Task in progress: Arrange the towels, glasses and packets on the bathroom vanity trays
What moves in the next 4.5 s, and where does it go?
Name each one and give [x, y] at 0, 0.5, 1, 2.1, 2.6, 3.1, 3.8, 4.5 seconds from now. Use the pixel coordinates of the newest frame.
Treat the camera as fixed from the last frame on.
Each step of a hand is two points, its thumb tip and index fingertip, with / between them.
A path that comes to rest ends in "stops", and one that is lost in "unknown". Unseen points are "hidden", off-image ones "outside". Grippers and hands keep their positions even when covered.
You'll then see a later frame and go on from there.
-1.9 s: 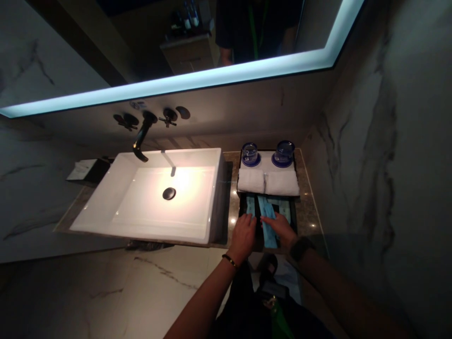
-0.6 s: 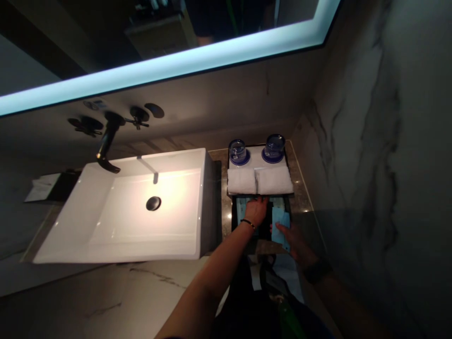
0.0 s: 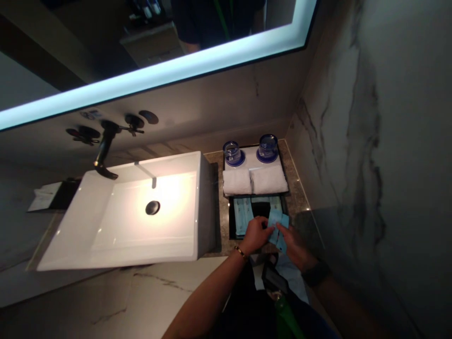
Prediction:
long light blue packet: [280, 230] [269, 218] [271, 228] [274, 235] [275, 225] [273, 216] [272, 207] [272, 207]
short light blue packet: [273, 224] [260, 217] [261, 212] [255, 219] stops
left hand: [271, 226]/[270, 226] [256, 219]/[256, 222] [266, 214]/[265, 215] [285, 252]/[282, 253] [275, 234]/[274, 242] [268, 226]/[272, 223] [256, 210]/[257, 200] [246, 218]/[246, 210]
right hand: [274, 222]/[270, 226] [268, 215]/[267, 214] [271, 229]/[267, 224] unknown

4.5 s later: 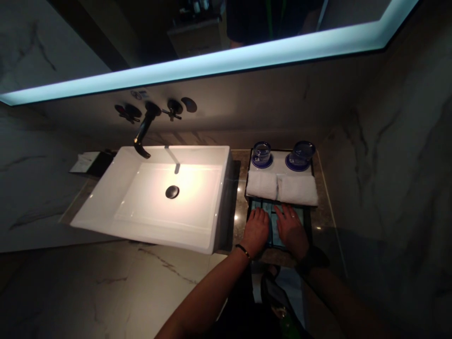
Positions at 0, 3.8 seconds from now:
left hand: [265, 223]/[266, 214] outside

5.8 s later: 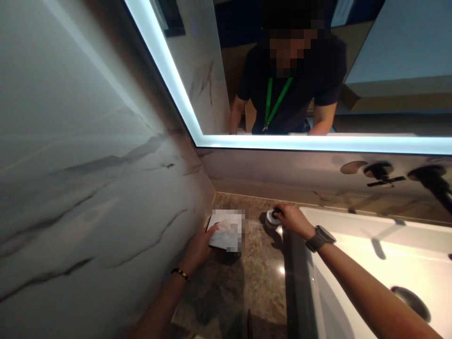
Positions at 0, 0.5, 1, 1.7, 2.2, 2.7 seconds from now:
black tissue box with white top: [226, 232] [239, 222] [239, 223] [241, 221] [239, 222] [233, 221]
left hand: [210, 245]/[218, 228] [224, 236]/[231, 220] [224, 236]/[231, 219] [232, 221]/[235, 211] [230, 216]/[233, 212] [275, 212]/[276, 211]
right hand: [275, 213]/[273, 211] [274, 212]/[271, 209] [275, 211]/[272, 211] [259, 219]/[255, 213] [249, 223]/[245, 221] [274, 237]/[274, 226]

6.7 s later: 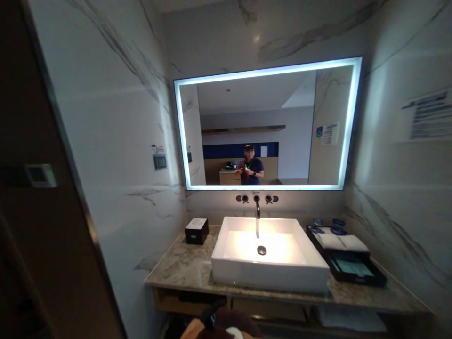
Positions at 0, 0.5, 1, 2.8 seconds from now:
white pump soap bottle: hidden hidden [234, 267] [231, 221]
dark brown cloth: hidden [261, 284] [222, 247] [218, 218]

